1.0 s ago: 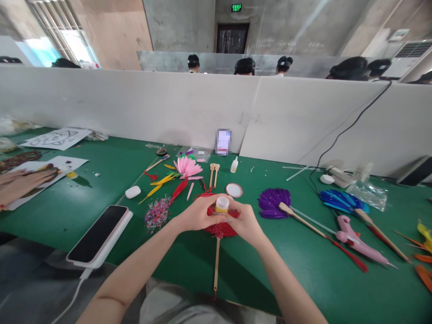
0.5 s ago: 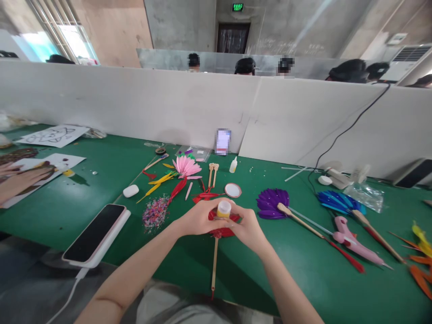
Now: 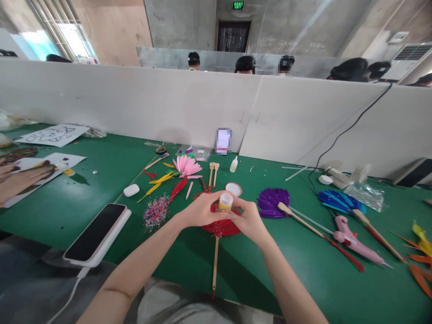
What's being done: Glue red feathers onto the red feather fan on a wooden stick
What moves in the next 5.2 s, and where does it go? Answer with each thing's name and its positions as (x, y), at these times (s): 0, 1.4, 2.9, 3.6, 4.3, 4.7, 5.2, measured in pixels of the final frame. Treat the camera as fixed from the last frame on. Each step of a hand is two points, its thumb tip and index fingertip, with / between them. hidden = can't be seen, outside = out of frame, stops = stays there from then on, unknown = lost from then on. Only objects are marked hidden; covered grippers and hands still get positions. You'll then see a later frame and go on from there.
white glue bottle with yellow label: (225, 202) (224, 203) (246, 203) (252, 210) (243, 221) (231, 228) (228, 225)
left hand: (231, 217)/(236, 197) (196, 209)/(200, 210) (196, 210)/(199, 210) (230, 220)/(228, 209) (199, 215)/(201, 215) (203, 227)/(210, 224) (203, 233)/(211, 220)
right hand: (225, 212)/(217, 203) (218, 208)/(217, 200) (246, 201)/(243, 198) (263, 209)/(253, 206) (249, 218)/(244, 217) (228, 230)/(229, 225) (221, 226)/(224, 225)

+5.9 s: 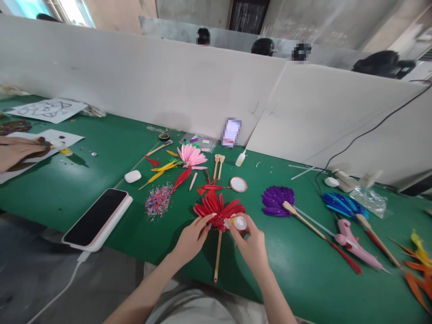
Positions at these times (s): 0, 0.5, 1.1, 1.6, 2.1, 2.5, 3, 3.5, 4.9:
white glue bottle with yellow label: (238, 222) (236, 224) (253, 218) (268, 215) (282, 214) (283, 208) (293, 209) (291, 211) (286, 211)
left hand: (207, 226)/(215, 215) (207, 227)/(214, 215) (207, 226)/(214, 215) (208, 217)/(211, 212) (214, 211)/(216, 211) (241, 225)/(245, 205) (245, 220)/(256, 212) (244, 218)/(257, 211) (244, 217)/(256, 208)
right hand: (228, 223)/(232, 222) (228, 225)/(231, 223) (253, 214)/(252, 213) (283, 215)/(269, 211) (288, 218)/(281, 215) (289, 214)/(284, 207) (297, 212)/(292, 214) (296, 213)/(291, 214) (290, 214)/(288, 215)

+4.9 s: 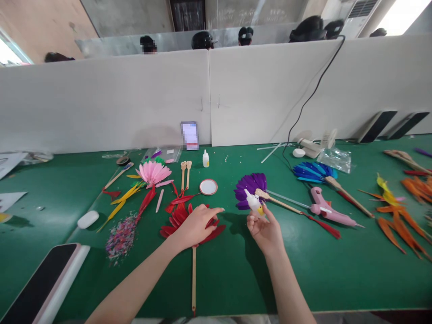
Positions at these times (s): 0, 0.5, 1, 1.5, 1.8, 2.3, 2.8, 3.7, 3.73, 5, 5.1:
white glue bottle with yellow label: (255, 204) (244, 201) (235, 185) (230, 179) (227, 180) stops
left hand: (214, 227)/(224, 212) (183, 217)/(184, 216) (163, 237)/(155, 248) (74, 264)/(67, 282) (118, 263)/(108, 274) (176, 245)/(171, 255) (182, 247)/(185, 255) (186, 246)/(187, 255) (186, 246)/(186, 255) (140, 212)/(137, 204) (143, 209)/(139, 200)
right hand: (259, 205)/(257, 208) (250, 209)/(247, 205) (234, 192)/(231, 185) (225, 180)/(226, 177) (224, 181)/(227, 176) (229, 191)/(233, 186) (211, 227)/(218, 225) (214, 217)/(220, 222) (215, 217)/(220, 222) (228, 204)/(228, 208) (231, 203)/(231, 207)

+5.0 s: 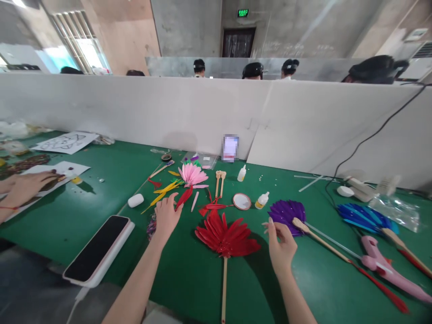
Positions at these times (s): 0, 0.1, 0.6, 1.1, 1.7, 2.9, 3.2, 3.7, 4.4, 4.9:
bunch of red feathers: (184, 197) (185, 195) (204, 172) (226, 165) (228, 166) (220, 161) (217, 166) (215, 186) stops
single red feather: hidden hidden hidden hidden (216, 166) (218, 167) (227, 167) (250, 159) (259, 156) (256, 157)
left hand: (180, 204)/(178, 196) (181, 202)/(179, 193) (210, 176)/(208, 181) (232, 164)/(236, 175) (232, 171)/(232, 183) (233, 171)/(226, 188) (233, 174)/(225, 191) (221, 216)/(217, 208) (215, 216)/(221, 191) (222, 220)/(229, 198)
right hand: (270, 221)/(267, 226) (273, 222)/(270, 226) (265, 223)/(263, 229) (226, 185)/(231, 197) (229, 183)/(236, 198) (234, 186)/(229, 195) (232, 187)/(230, 199) (253, 184)/(249, 187) (261, 179)/(256, 184) (257, 177)/(253, 183)

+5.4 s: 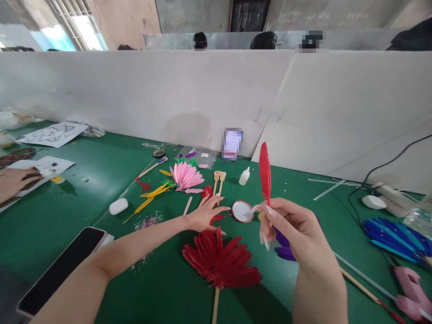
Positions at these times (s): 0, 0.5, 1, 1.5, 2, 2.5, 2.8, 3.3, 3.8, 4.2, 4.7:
single red feather: (265, 173) (263, 173) (267, 174) (274, 179) (277, 180) (291, 176) (296, 175) (250, 189) (222, 196) (235, 228) (218, 257)
left hand: (224, 237)/(229, 210) (206, 232)/(225, 209) (194, 236)/(206, 202) (170, 236)/(179, 211) (174, 219)/(171, 214) (208, 226)/(207, 208) (204, 229)/(204, 209) (196, 200)/(194, 195) (241, 205)/(237, 216) (243, 249)/(235, 264) unknown
right hand: (264, 207)/(257, 213) (264, 207)/(255, 212) (267, 210)/(259, 215) (277, 219)/(264, 225) (282, 222)/(270, 228) (292, 219)/(280, 223) (293, 220)/(283, 223) (270, 228)/(252, 231) (239, 238)/(224, 236) (220, 282)/(209, 291) outside/(202, 313)

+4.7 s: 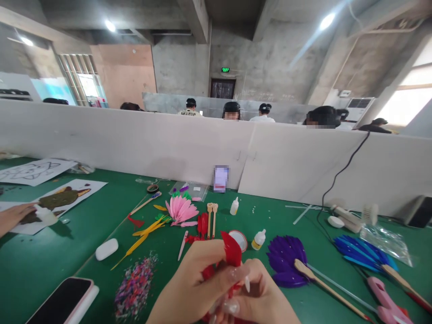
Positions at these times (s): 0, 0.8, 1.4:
single red feather: (232, 252) (250, 282) (242, 257)
right hand: (227, 306)/(227, 297) outside outside

